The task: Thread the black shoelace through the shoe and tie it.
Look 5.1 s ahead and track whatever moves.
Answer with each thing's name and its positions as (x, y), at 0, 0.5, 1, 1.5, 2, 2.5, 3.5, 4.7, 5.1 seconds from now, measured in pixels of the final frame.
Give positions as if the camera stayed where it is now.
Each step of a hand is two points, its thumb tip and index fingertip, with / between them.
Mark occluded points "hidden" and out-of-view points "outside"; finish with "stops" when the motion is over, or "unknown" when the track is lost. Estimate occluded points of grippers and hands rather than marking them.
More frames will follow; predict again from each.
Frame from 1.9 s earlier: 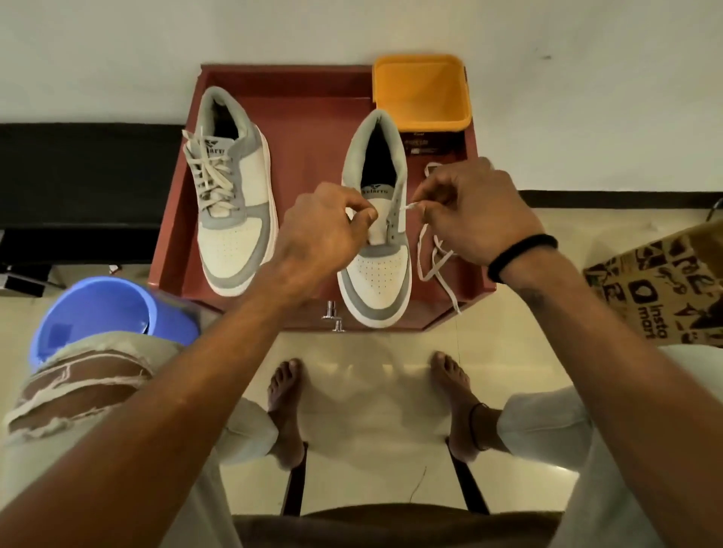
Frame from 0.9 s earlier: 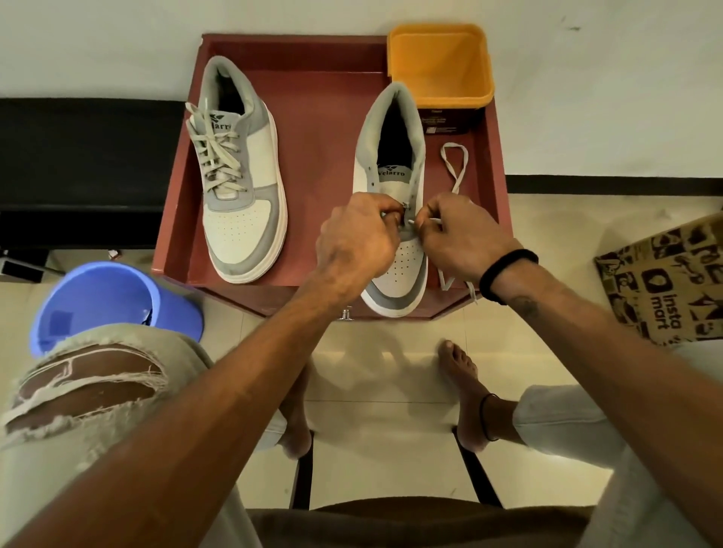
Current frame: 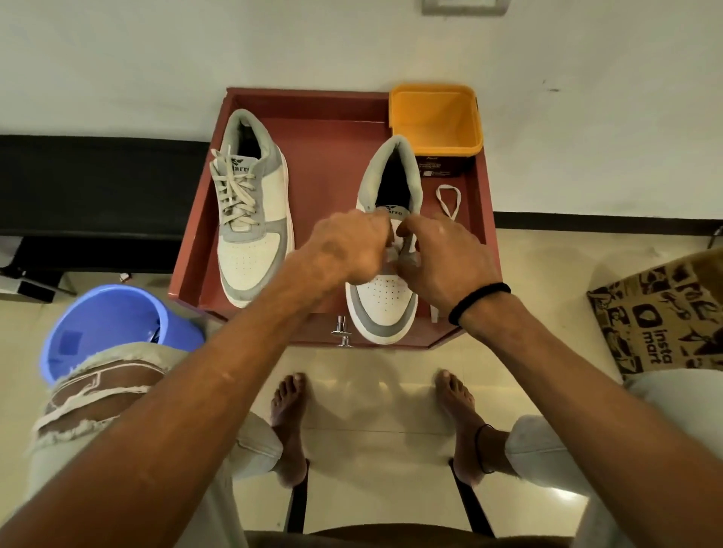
white shoelace: (441, 232) (414, 251) (436, 240) (432, 240) (433, 244) (358, 262) (296, 231) (371, 169) (377, 159)
white and grey sneaker: (385, 243) (388, 252) (386, 249) (382, 251) (382, 250) (386, 255) (382, 255) (387, 269) (387, 269)
left hand: (387, 245)/(383, 229) (371, 209)/(374, 219) (354, 260)/(356, 250) (362, 264)/(364, 256) (363, 247)/(353, 247) (280, 169)/(289, 174) (175, 166)/(173, 189) unknown
right hand: (395, 258)/(400, 229) (376, 222)/(379, 218) (392, 253)/(392, 257) (382, 253)/(381, 266) (380, 259)/(373, 266) (379, 279)/(383, 265) (382, 274)/(392, 250) unknown

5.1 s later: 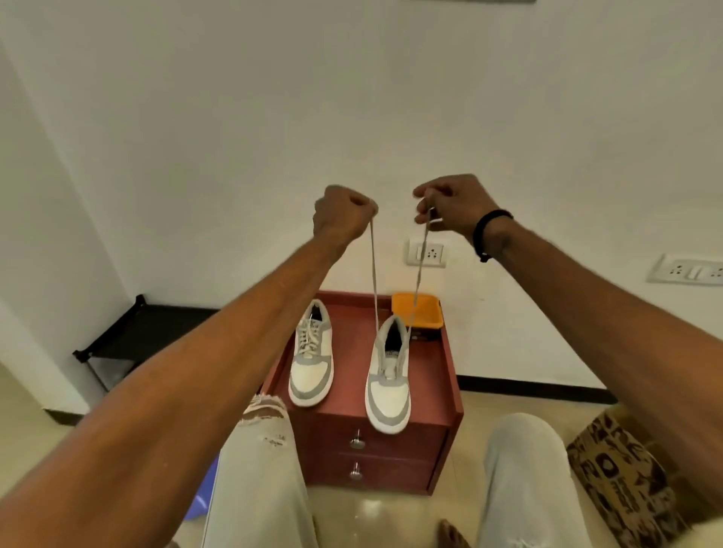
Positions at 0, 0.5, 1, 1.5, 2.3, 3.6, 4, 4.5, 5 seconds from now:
white shoelace: (384, 316) (400, 379) (368, 389) (365, 389) (366, 377) (355, 376) (362, 376) (383, 350) (386, 363)
left hand: (374, 208)/(372, 206) (368, 361)/(370, 362) (375, 384)/(375, 378) (371, 386)/(375, 378) (344, 349)/(350, 350) (320, 339)/(313, 329) (370, 384)/(361, 385) (381, 330)/(388, 326) (395, 356)/(399, 349)
right hand: (434, 194)/(418, 199) (403, 346)/(402, 340) (390, 379)/(387, 379) (383, 377)/(378, 379) (383, 390)/(389, 383) (391, 404)/(393, 376) (383, 373)/(392, 361) (385, 352)/(390, 348) (396, 348)/(396, 348)

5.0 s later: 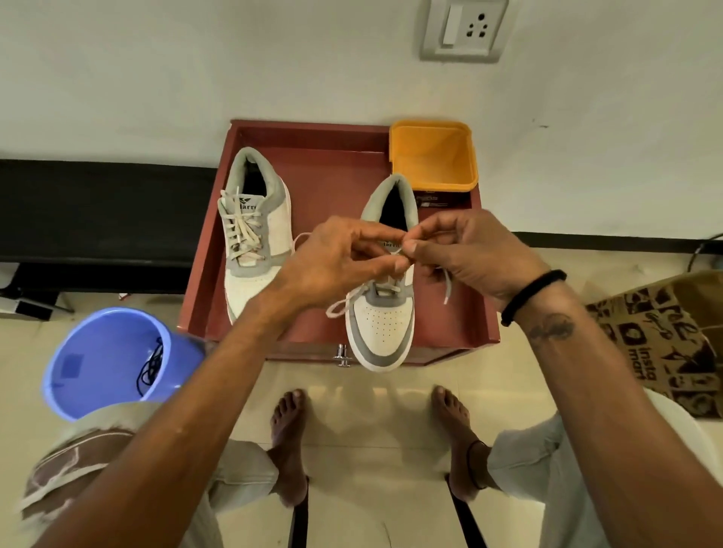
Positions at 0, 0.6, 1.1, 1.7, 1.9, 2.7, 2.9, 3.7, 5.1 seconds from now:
white shoelace: (386, 277) (373, 276) (376, 274) (370, 272) (372, 272) (375, 276) (377, 275) (421, 261) (441, 298)
white and grey sneaker: (382, 277) (382, 277) (382, 277) (386, 274) (387, 273) (386, 273) (386, 275) (387, 281) (409, 293)
left hand: (405, 265)/(411, 244) (388, 243)/(393, 232) (389, 246)/(391, 238) (388, 272)/(388, 267) (389, 270)/(387, 265) (392, 268)/(394, 267) (392, 269)/(395, 266) (403, 273)/(398, 243) (376, 297)/(379, 295)
right hand: (407, 249)/(407, 245) (391, 243)/(405, 228) (393, 240)/(389, 221) (418, 282)/(400, 263) (415, 284)/(400, 263) (401, 284)/(409, 279) (402, 284)/(409, 280) (472, 200)/(474, 209) (565, 202)/(519, 206)

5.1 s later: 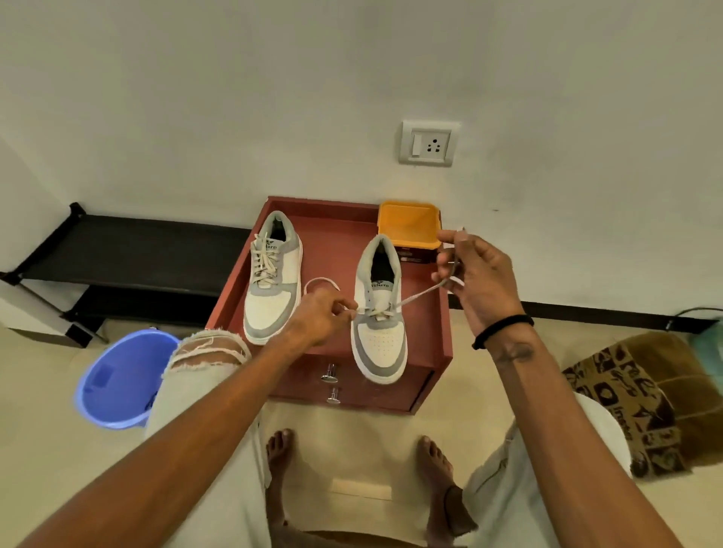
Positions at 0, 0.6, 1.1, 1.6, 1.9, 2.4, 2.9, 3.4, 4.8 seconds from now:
white shoelace: (395, 306) (378, 300) (359, 298) (377, 296) (397, 302) (362, 303) (354, 304) (358, 303) (354, 296)
left hand: (353, 312)/(356, 311) (345, 267)/(353, 271) (343, 276)/(344, 273) (367, 279)/(367, 275) (398, 300)/(371, 287) (374, 301)/(358, 296) (368, 296)/(360, 293) (359, 296)/(359, 296) (313, 263)/(314, 274)
right hand: (458, 234)/(437, 240) (422, 216)/(415, 203) (349, 285)/(349, 279) (381, 286)/(380, 285) (412, 281)/(409, 279) (381, 298)/(375, 297) (376, 298)/(370, 300) (374, 302)/(371, 302) (368, 334)/(385, 299)

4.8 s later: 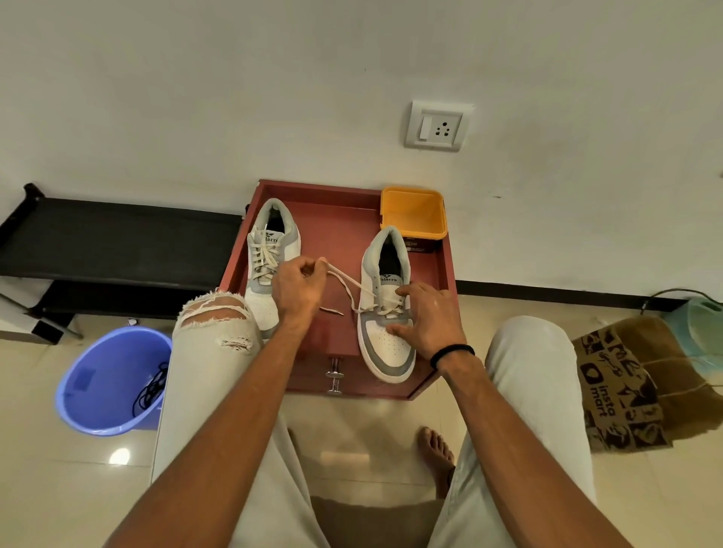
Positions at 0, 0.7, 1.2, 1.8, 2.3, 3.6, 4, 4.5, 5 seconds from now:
white shoelace: (364, 292) (358, 293) (381, 314) (401, 308) (404, 309) (390, 303) (394, 303) (395, 303) (406, 292)
left hand: (321, 256)/(321, 268) (368, 311)/(363, 305) (400, 320)/(406, 310) (399, 314)/(400, 313) (407, 304)/(410, 297) (390, 288)/(389, 284) (393, 290)/(388, 286) (397, 292)/(396, 289) (409, 301)/(400, 277)
right hand: (379, 331)/(395, 294) (387, 331)/(395, 292) (400, 296)/(393, 301) (446, 301)/(442, 296) (417, 304)/(418, 296) (402, 298)/(399, 276) (412, 307)/(401, 278) (410, 299)/(417, 285) (420, 281)/(425, 271)

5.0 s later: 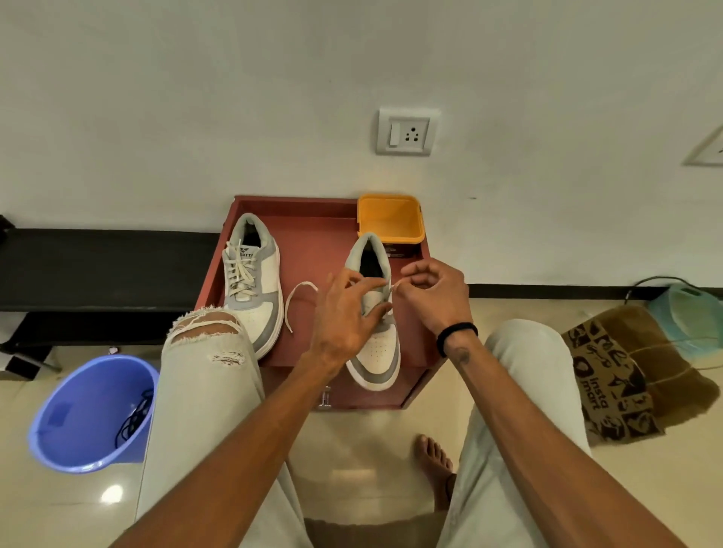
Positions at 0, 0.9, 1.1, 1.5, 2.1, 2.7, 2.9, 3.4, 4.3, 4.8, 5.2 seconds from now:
white shoelace: (386, 296) (394, 295) (398, 295) (393, 310) (375, 310) (373, 303) (371, 303) (366, 308) (355, 306) (360, 306) (350, 300)
left hand: (390, 304)/(380, 281) (419, 181)/(418, 181) (412, 161)/(411, 161) (394, 171)/(390, 164) (383, 278)/(377, 272) (377, 295)/(357, 285) (368, 293)/(357, 293) (360, 297)/(354, 292) (314, 276)/(319, 273) (350, 300)/(338, 299) (317, 276)/(305, 289)
right hand: (400, 284)/(404, 273) (414, 244)/(412, 251) (426, 235)/(427, 243) (416, 241)/(421, 227) (378, 281)/(376, 273) (378, 289)/(378, 284) (377, 288)/(374, 277) (372, 294)/(370, 293) (368, 310)/(379, 295) (372, 331)/(381, 300) (372, 330)/(380, 300)

